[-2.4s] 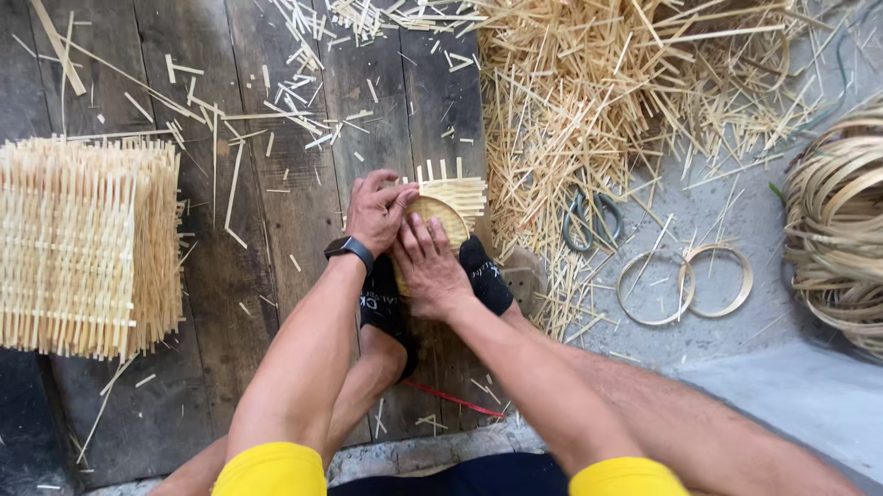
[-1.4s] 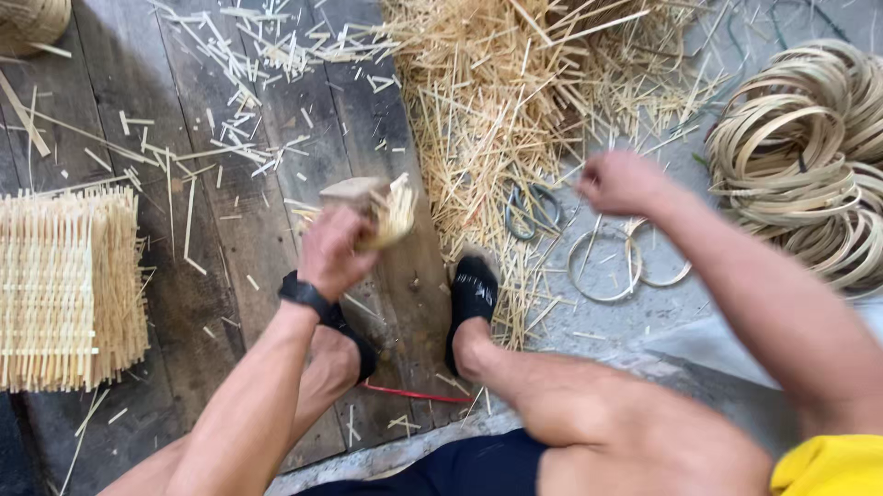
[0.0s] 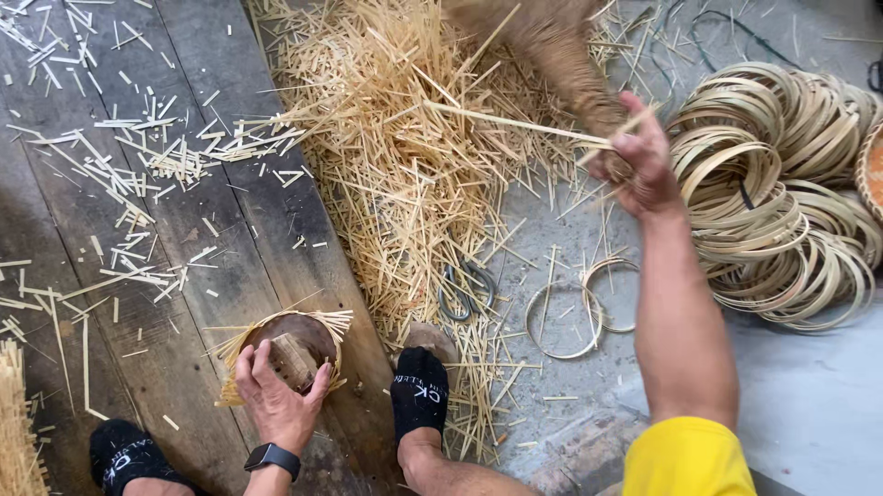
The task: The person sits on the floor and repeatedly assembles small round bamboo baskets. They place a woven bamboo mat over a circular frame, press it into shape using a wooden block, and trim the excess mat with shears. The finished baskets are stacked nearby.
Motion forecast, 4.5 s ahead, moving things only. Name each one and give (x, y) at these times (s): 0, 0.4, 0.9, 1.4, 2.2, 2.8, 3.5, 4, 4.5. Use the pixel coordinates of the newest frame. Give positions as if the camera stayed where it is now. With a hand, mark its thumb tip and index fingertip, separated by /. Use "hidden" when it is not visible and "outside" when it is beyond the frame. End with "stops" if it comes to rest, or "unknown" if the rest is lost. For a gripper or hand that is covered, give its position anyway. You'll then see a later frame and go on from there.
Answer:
small round woven bamboo basket: (284, 355) (286, 355) (288, 354) (320, 330) (318, 331) (314, 335) (316, 334) (317, 336) (333, 341)
round wooden press with block handle: (292, 355) (292, 355) (288, 353) (320, 332) (317, 334) (314, 338) (316, 337) (317, 338) (335, 340)
metal shears: (461, 278) (461, 278) (459, 285) (479, 316) (481, 233) (469, 341) (458, 297) (477, 325) (407, 329)
brown straw hand broom: (573, 69) (658, 66) (623, 92) stops
left hand: (326, 371)/(262, 341) (326, 369)/(263, 343) (314, 358)/(253, 335) (342, 353)/(307, 307) (338, 350)/(284, 317) (338, 352)/(282, 321) (341, 351)/(284, 322) (342, 354)/(284, 323) (356, 359)/(307, 320)
right hand: (618, 141)/(622, 97) (633, 192)/(655, 204) (462, 302)/(481, 275) (468, 340)/(477, 348) (492, 234)/(503, 230) (484, 348)/(483, 339) (469, 310)/(471, 305) (493, 360)/(472, 346) (432, 344)/(447, 311)

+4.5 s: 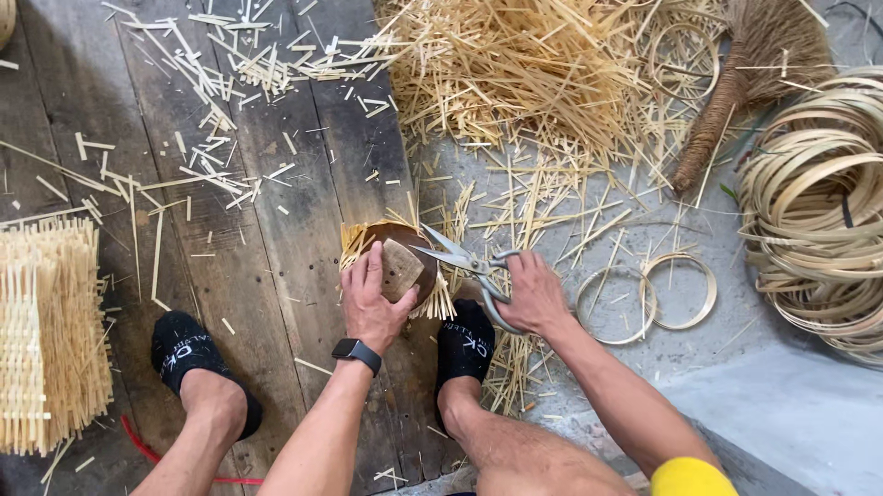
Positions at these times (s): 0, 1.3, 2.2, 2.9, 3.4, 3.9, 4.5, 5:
small round woven bamboo basket: (395, 267) (388, 265) (379, 266) (385, 274) (387, 277) (382, 274) (391, 281) (409, 283)
round wooden press with block handle: (397, 267) (390, 270) (384, 272) (393, 276) (393, 278) (386, 277) (391, 284) (406, 292)
metal shears: (479, 269) (470, 239) (459, 240) (455, 241) (454, 240) (461, 239) (492, 209) (511, 211)
left hand: (412, 290)/(375, 241) (417, 300)/(354, 242) (407, 290)/(352, 242) (387, 308)/(394, 241) (416, 305)/(393, 243) (402, 313)/(391, 242) (394, 285)/(364, 234) (401, 238)/(395, 233)
right hand: (487, 293)/(508, 264) (497, 241)/(506, 236) (471, 254)/(492, 230) (483, 246)/(493, 234) (487, 239)/(497, 234) (495, 241)/(503, 239) (506, 235)/(523, 226) (434, 264)/(438, 265)

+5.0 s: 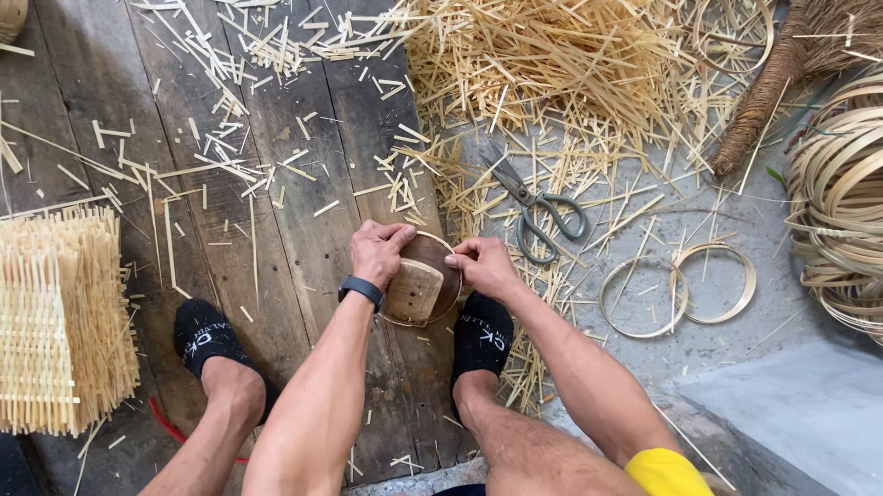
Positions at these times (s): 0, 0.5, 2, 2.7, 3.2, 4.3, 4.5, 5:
small round woven bamboo basket: (418, 278) (411, 276) (369, 271) (218, 42) outside hidden hidden hidden
round wooden press with block handle: (415, 285) (413, 278) (396, 279) (448, 286) (373, 273) hidden hidden hidden
square woven bamboo mat: (35, 338) (35, 338) (35, 338) (35, 338) (35, 338) (370, 265) (364, 269) (363, 267)
left hand: (411, 230)/(406, 225) (366, 269)/(360, 262) (343, 272)/(351, 254) (293, 232)/(293, 232) (276, 281)/(249, 266) (330, 294)/(279, 270) (314, 287)/(304, 274) (268, 286)/(222, 277)
right hand: (445, 258)/(449, 258) (454, 270)/(453, 267) (392, 313)/(420, 252) (468, 295)/(458, 255) (411, 283)/(407, 280) (411, 265)/(414, 245) (404, 265)/(410, 245) (596, 269)/(616, 264)

